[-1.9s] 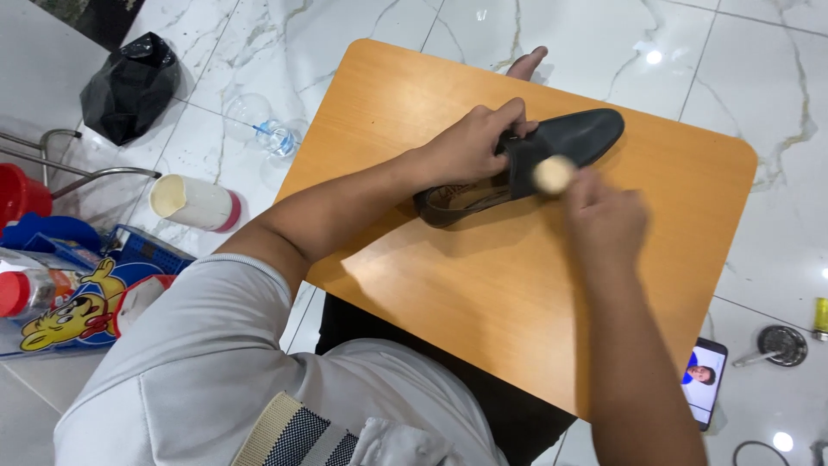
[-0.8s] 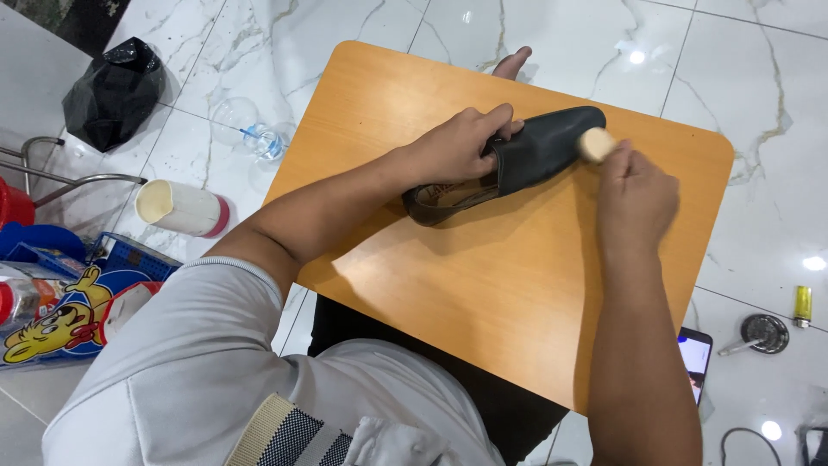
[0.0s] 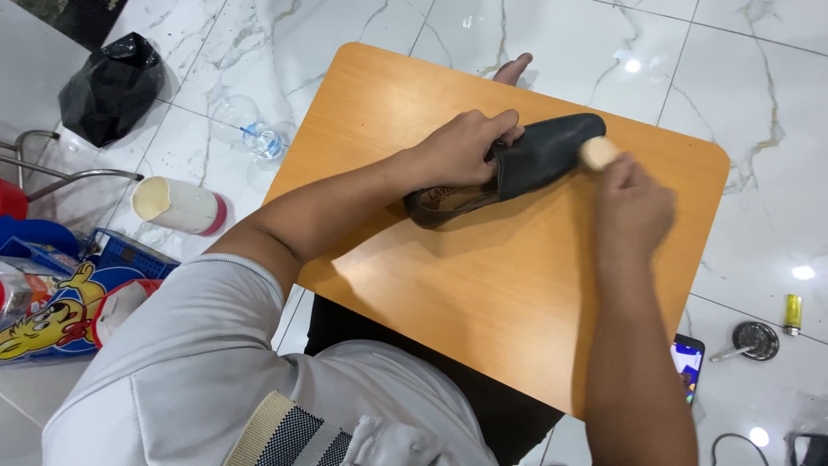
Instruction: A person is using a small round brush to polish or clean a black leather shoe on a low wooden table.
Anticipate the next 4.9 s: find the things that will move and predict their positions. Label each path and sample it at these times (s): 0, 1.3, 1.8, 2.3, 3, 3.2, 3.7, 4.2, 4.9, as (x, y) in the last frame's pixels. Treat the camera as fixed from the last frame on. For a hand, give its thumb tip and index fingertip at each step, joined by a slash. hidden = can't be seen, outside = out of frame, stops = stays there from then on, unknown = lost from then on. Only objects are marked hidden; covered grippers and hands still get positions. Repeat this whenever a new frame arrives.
small wooden shoe brush: (611, 168) (589, 163) (538, 198) (595, 169) (543, 177) (588, 167) (533, 186) (582, 167) (569, 171)
left hand: (495, 163)/(508, 142) (494, 160)/(507, 138) (504, 161)/(508, 139) (506, 161)/(510, 141) (507, 165)/(527, 134) (511, 167)/(526, 140) (513, 173)/(524, 147) stops
right hand: (623, 161)/(613, 197) (599, 149)/(592, 191) (545, 184)/(547, 211) (608, 165)/(604, 194) (548, 170)/(547, 205) (599, 155)/(594, 189) (542, 173)/(539, 209) (592, 162)/(590, 192) (580, 163)/(583, 198)

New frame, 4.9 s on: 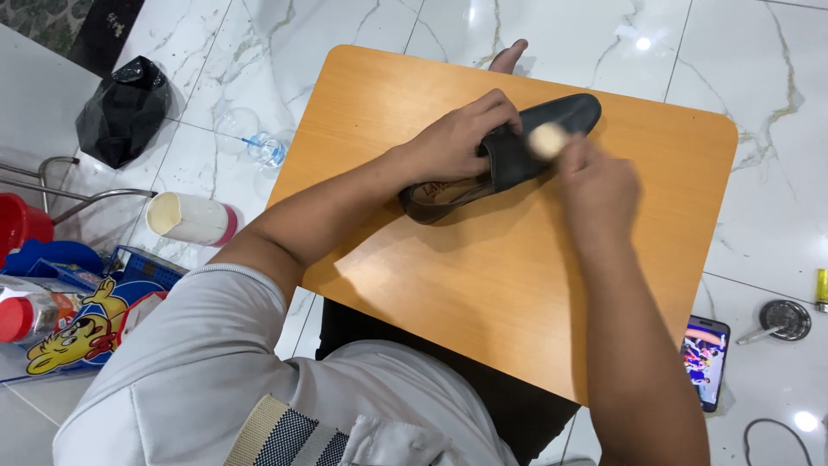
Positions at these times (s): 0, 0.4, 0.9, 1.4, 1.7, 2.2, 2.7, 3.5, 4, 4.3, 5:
small wooden shoe brush: (565, 155) (592, 143) (528, 176) (587, 146) (539, 181) (582, 150) (527, 186) (592, 143) (525, 184) (552, 170) (560, 165)
left hand: (505, 161)/(511, 134) (505, 158)/(513, 134) (505, 159)/(511, 131) (503, 159)/(513, 134) (502, 157)/(514, 133) (497, 152)/(508, 132) (493, 151)/(494, 131) (503, 144)/(492, 130) (504, 148)/(492, 127) (490, 150)/(489, 130) (501, 154)/(494, 133)
right hand: (577, 146)/(582, 182) (599, 123)/(593, 170) (533, 161)/(533, 203) (597, 139)/(597, 174) (545, 166)/(557, 193) (594, 140)/(593, 178) (531, 173)/(530, 177) (597, 128)/(595, 171) (526, 174)/(530, 205) (565, 156)/(563, 188) (573, 152)/(565, 175)

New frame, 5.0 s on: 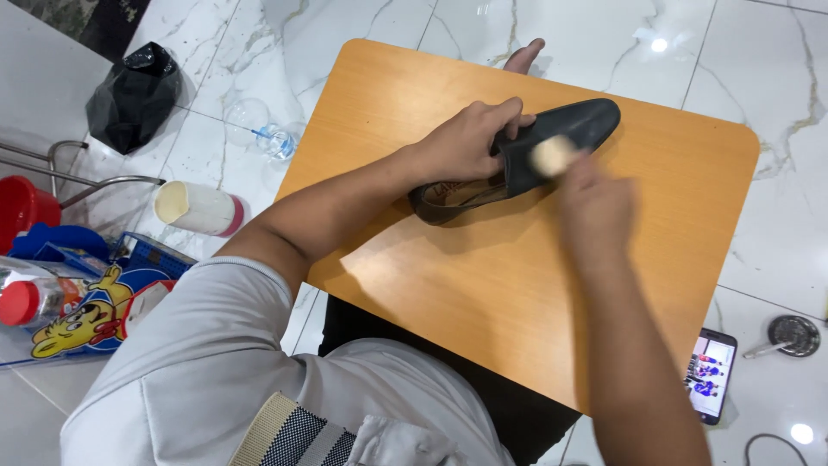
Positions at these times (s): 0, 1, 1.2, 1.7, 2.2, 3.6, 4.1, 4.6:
small wooden shoe brush: (569, 171) (603, 161) (587, 169) (571, 175) (561, 183) (590, 174) (579, 173) (549, 183)
right hand: (584, 158)/(574, 180) (613, 150)/(611, 187) (603, 157)/(606, 204) (580, 163)/(582, 188) (576, 166)/(581, 208) (605, 167)/(606, 202) (588, 168)/(587, 203) (556, 169)/(558, 192)

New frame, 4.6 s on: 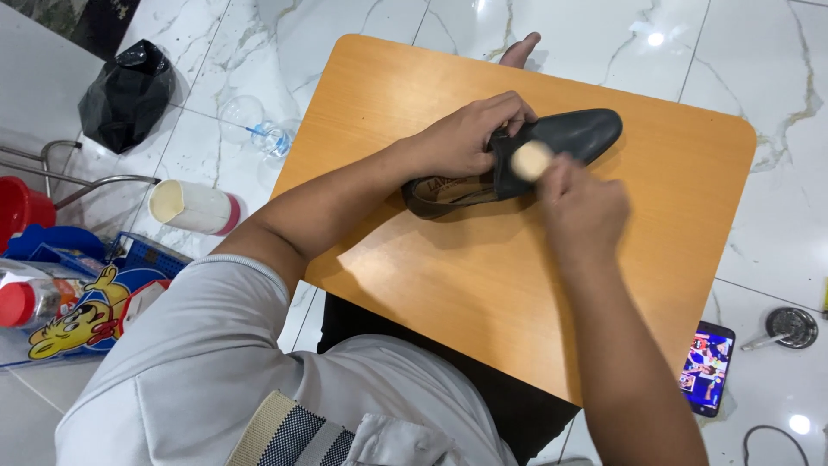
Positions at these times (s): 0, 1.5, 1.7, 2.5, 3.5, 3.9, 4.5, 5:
small wooden shoe brush: (549, 176) (534, 187) (582, 165) (622, 155) (525, 192) (528, 191) (564, 160) (560, 177)
right hand: (555, 163)/(557, 185) (541, 173)/(545, 209) (584, 156)/(581, 195) (630, 140)/(627, 181) (531, 183)/(533, 188) (525, 181)/(532, 196) (573, 150)/(576, 185) (569, 173)/(566, 192)

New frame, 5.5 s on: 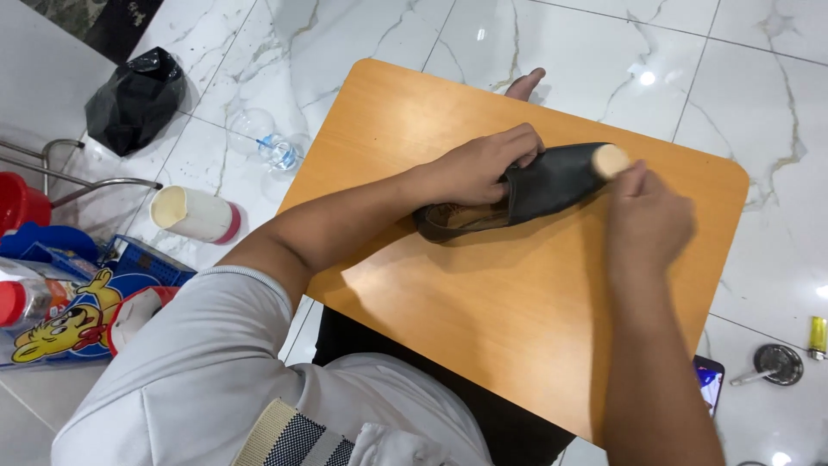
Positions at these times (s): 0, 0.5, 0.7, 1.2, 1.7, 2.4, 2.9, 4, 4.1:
small wooden shoe brush: (624, 177) (530, 216) (619, 184) (538, 207) (607, 197) (606, 197) (553, 199) (576, 222) (605, 203)
left hand: (510, 177)/(519, 165) (509, 177)/(520, 166) (505, 179)/(521, 167) (495, 177)/(523, 166) (500, 178)/(523, 164) (492, 180)/(518, 169) stops
right hand: (643, 165)/(635, 200) (537, 203)/(541, 233) (635, 174)/(631, 204) (546, 188)/(546, 219) (625, 187)/(628, 224) (618, 191)/(619, 221) (560, 186)/(559, 217) (582, 206)/(584, 225) (617, 187)/(624, 233)

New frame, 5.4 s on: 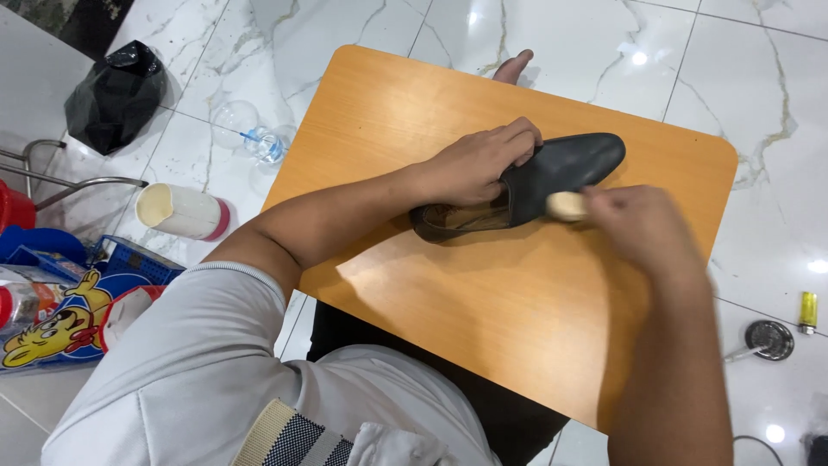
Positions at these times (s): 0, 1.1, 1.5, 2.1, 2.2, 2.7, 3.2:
small wooden shoe brush: (587, 210) (560, 195) (629, 167) (627, 216) stops
left hand: (491, 174)/(516, 159) (501, 173)/(525, 155) (500, 170)/(524, 155) (503, 170)/(524, 156) stops
right hand: (591, 199)/(595, 213) (569, 182)/(571, 202) (649, 153)/(630, 193) (779, 335)/(785, 343) (740, 342)/(752, 358) (769, 364)/(775, 366) (786, 358)/(788, 355)

